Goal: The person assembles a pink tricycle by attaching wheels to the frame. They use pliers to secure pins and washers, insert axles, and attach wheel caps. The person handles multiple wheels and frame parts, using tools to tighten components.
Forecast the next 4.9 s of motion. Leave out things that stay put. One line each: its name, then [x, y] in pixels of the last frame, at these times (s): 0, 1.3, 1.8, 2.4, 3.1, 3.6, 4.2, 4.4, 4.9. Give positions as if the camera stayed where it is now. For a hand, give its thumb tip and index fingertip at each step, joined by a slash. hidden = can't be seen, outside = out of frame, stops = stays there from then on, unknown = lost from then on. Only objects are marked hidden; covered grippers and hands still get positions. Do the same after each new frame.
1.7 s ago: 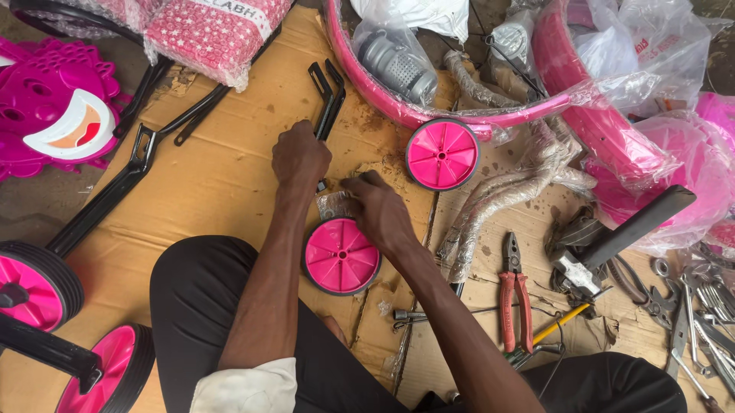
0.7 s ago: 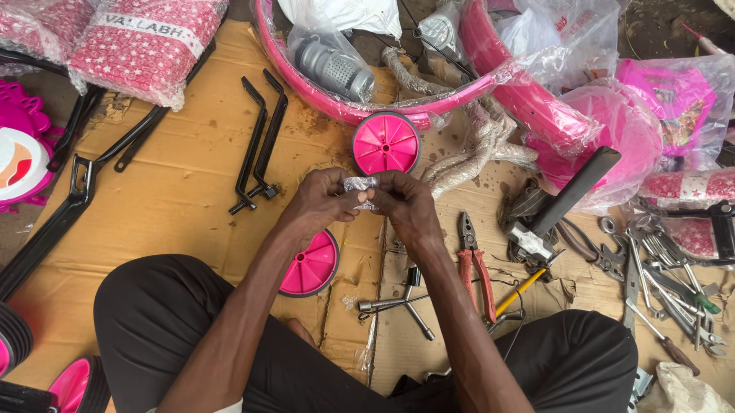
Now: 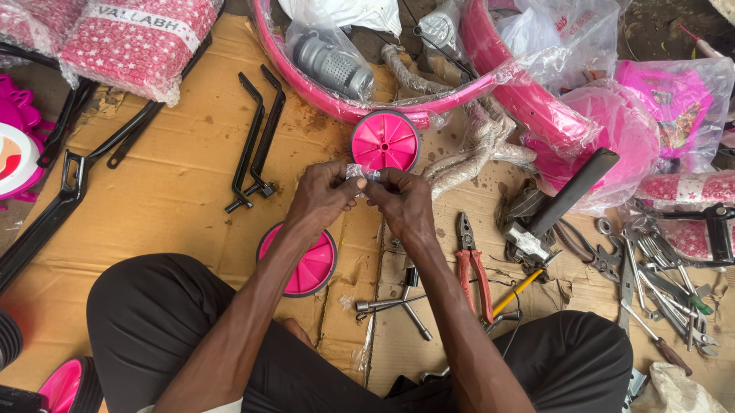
pink wheel with black tire: [385, 143] [385, 143] [385, 143] [385, 143] [386, 148] [389, 167] [351, 182] [347, 184] [334, 180]
bent black wheel bracket: [250, 141] [250, 141] [250, 141] [250, 141] [251, 130] [234, 95] [231, 115] [227, 114] [250, 128]
small clear plastic packet: [363, 176] [365, 200] [370, 197] hidden hidden hidden hidden hidden hidden
left hand: [363, 183]/[361, 185] [348, 199]/[354, 196] [355, 184]/[353, 183] [229, 130]/[232, 130] [254, 158]/[232, 150] [228, 99]/[252, 116] [252, 119]/[282, 137] [255, 121]/[284, 136] [259, 130]/[287, 145]
right hand: [367, 184]/[367, 186] [370, 209]/[372, 198] [372, 201]/[377, 197] [547, 75]/[602, 47] [375, 160]/[423, 132] [420, 171]/[404, 156] [341, 222]/[368, 174] [326, 231]/[352, 170] [321, 244]/[364, 160]

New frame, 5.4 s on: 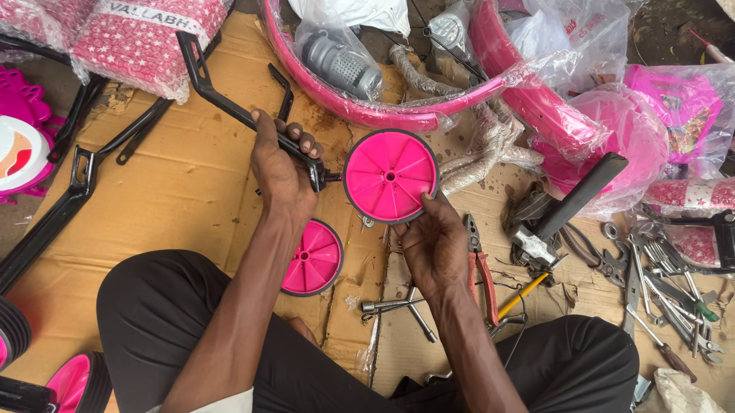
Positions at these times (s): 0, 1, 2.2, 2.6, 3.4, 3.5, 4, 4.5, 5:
pink wheel with black tire: [390, 176] [353, 190] [337, 179] stops
bent black wheel bracket: [243, 116] [283, 118] [262, 120] [262, 122] [258, 125] [257, 125] [254, 123] [260, 127] [261, 125]
small metal washer: [367, 221] hidden [367, 224] [362, 212] [347, 180] [345, 180] [345, 174] hidden hidden
left hand: [252, 112]/[280, 130] [304, 117]/[325, 138] [289, 117]/[305, 130] [290, 118]/[307, 133] [288, 117]/[307, 135] [289, 117]/[309, 135] [289, 119]/[306, 137] [319, 137]/[309, 141] [315, 127]/[314, 129]
right hand: [426, 198]/[416, 173] [353, 246]/[390, 143] [373, 219]/[364, 214] [379, 217]/[372, 210] [352, 177]/[353, 173] [354, 175]/[355, 174] [366, 182]/[362, 173] [356, 224]/[364, 218] [367, 212]/[362, 205]

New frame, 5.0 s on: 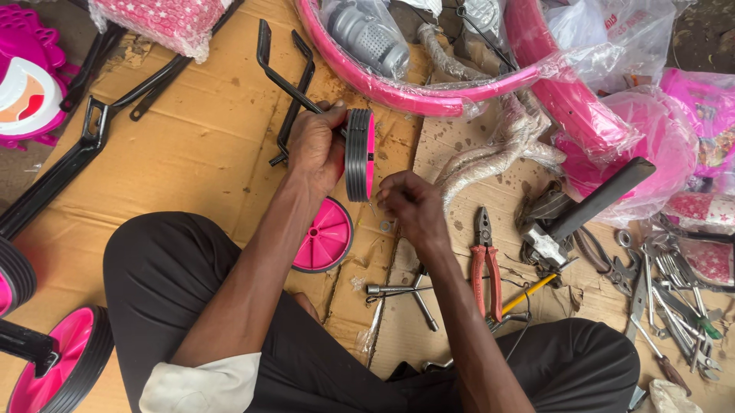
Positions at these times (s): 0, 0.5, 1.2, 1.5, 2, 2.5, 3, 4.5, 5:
pink wheel with black tire: [359, 155] [362, 157] [363, 159] [365, 158] [363, 156] [362, 143] [370, 151] [375, 131] [355, 111]
bent black wheel bracket: [294, 92] [298, 93] [299, 94] [304, 95] [308, 90] [310, 88] [325, 70] [316, 59] [281, 40]
small metal washer: hidden hidden hidden hidden hidden [369, 144] [377, 155] [379, 133] [360, 112]
left hand: [341, 101]/[339, 103] [343, 103]/[346, 107] [345, 102]/[350, 110] [348, 105]/[356, 111] [347, 103]/[359, 119] [365, 113]/[372, 111] [355, 93]/[367, 101] [375, 133]/[357, 81] [356, 111]/[335, 62]
right hand: [385, 195]/[380, 188] [388, 148]/[382, 142] [373, 155]/[375, 151] [387, 151]/[385, 140] [374, 161]/[369, 155] [382, 153]/[386, 138] [370, 162]/[392, 153] [433, 198]/[441, 189] [493, 256]/[501, 267]

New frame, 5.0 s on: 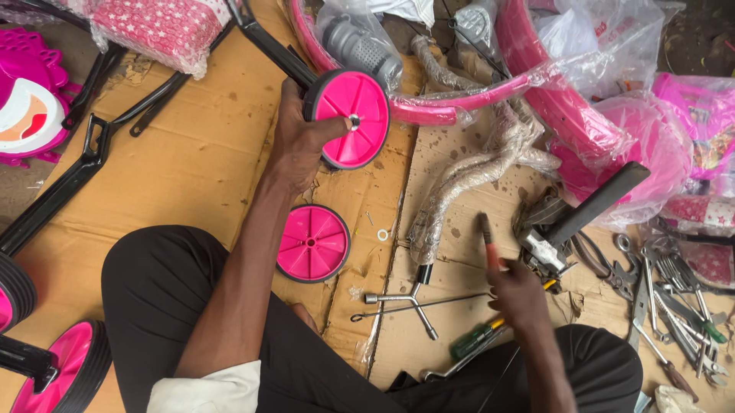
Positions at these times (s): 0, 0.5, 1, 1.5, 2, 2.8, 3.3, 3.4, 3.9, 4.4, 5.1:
pink wheel with black tire: [349, 119] [356, 126] [357, 128] [362, 133] [346, 109] [361, 119] [348, 116] [352, 117] [356, 132] [358, 139] [360, 139]
bent black wheel bracket: [277, 54] [296, 43] [309, 50] [314, 49] [266, 39] [302, 33] [269, 36] [278, 33] [292, 35] [302, 36] [311, 39]
red-handled pliers: [491, 252] [418, 188] [400, 165] [401, 164] [421, 149] [405, 171] [356, 204] [367, 212] [382, 196] [374, 192] [375, 188]
small metal washer: [354, 120] [359, 131] [357, 124] [354, 118] [352, 112] [352, 117] [351, 121] [355, 121] [357, 139] [358, 147] [355, 142]
left hand: [349, 119]/[329, 74] [353, 130]/[316, 47] [352, 133]/[311, 44] [354, 141]/[312, 56] [345, 111]/[294, 55] [354, 125]/[312, 40] [335, 95]/[300, 58] [300, 72]/[308, 44] [329, 85]/[343, 85] [336, 85]/[348, 95] [345, 86]/[352, 101]
right hand: [490, 260]/[498, 271] [422, 223]/[415, 208] [409, 201]/[407, 183] [452, 198]/[424, 146] [419, 189]/[425, 150] [419, 198]/[410, 198] [358, 260]/[370, 206] [365, 249]/[357, 219] [416, 212]/[393, 205] [412, 207]/[390, 205] [388, 224]/[399, 178]

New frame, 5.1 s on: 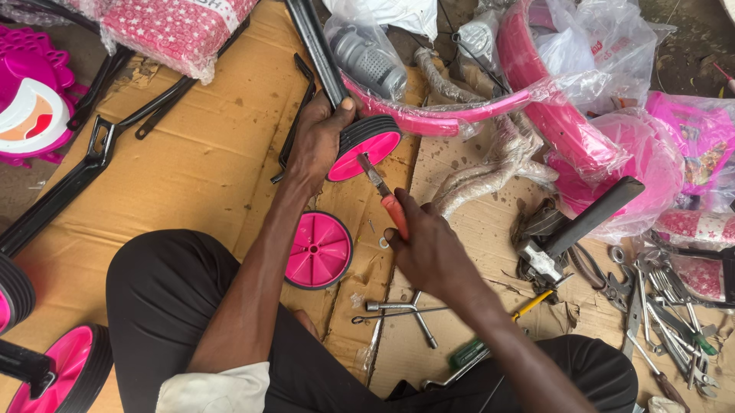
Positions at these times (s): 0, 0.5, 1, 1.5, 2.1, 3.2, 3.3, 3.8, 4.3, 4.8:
pink wheel with black tire: [364, 149] [356, 142] [355, 141] [357, 147] [361, 141] [360, 144] [358, 144] [360, 143] [363, 135] [355, 135]
bent black wheel bracket: [318, 52] [295, 51] [316, 72] [311, 74] [297, 59] [298, 70] [298, 72] [293, 70] [283, 62] [278, 59]
red-handled pliers: [389, 201] [382, 209] [373, 209] [373, 214] [385, 214] [357, 217] [351, 218] [343, 223] [372, 224] [398, 241]
left hand: [350, 98]/[357, 113] [331, 91]/[342, 101] [336, 89]/[347, 100] [335, 94]/[347, 104] [332, 91]/[345, 100] [322, 92]/[340, 103] [321, 92]/[340, 104] [319, 93]/[337, 105] [318, 89]/[336, 97] [307, 76]/[349, 92]
right hand: [390, 233]/[401, 188] [398, 229]/[387, 212] [407, 209]/[388, 201] [395, 217]/[379, 209] [387, 234]/[391, 201] [422, 208]/[370, 210] [420, 205]/[369, 209] [400, 212]/[356, 211] [388, 227]/[365, 221] [403, 273]/[405, 236]

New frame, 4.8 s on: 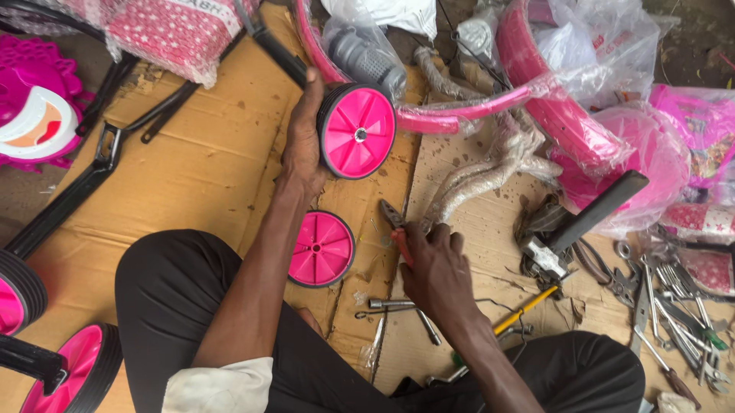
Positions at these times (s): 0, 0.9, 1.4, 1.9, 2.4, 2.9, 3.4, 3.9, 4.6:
pink wheel with black tire: [357, 132] [362, 143] [374, 147] stops
bent black wheel bracket: [281, 57] [313, 69] [309, 71] [307, 69] [305, 74] [307, 73] [306, 76] [308, 78] [307, 82]
red-handled pliers: [400, 233] [378, 248] stops
left hand: [309, 73]/[351, 89] [338, 93]/[359, 98] [343, 94]/[357, 101] [348, 93]/[358, 99] [345, 96]/[356, 100] [349, 97]/[359, 100] [346, 96]/[358, 98] [347, 99]/[357, 103] [350, 96]/[363, 108]
right hand: [407, 268]/[408, 231] [350, 213]/[356, 210] [378, 152]/[390, 132] [374, 160]/[382, 139] [381, 159]/[391, 142] [378, 159]/[388, 141] stops

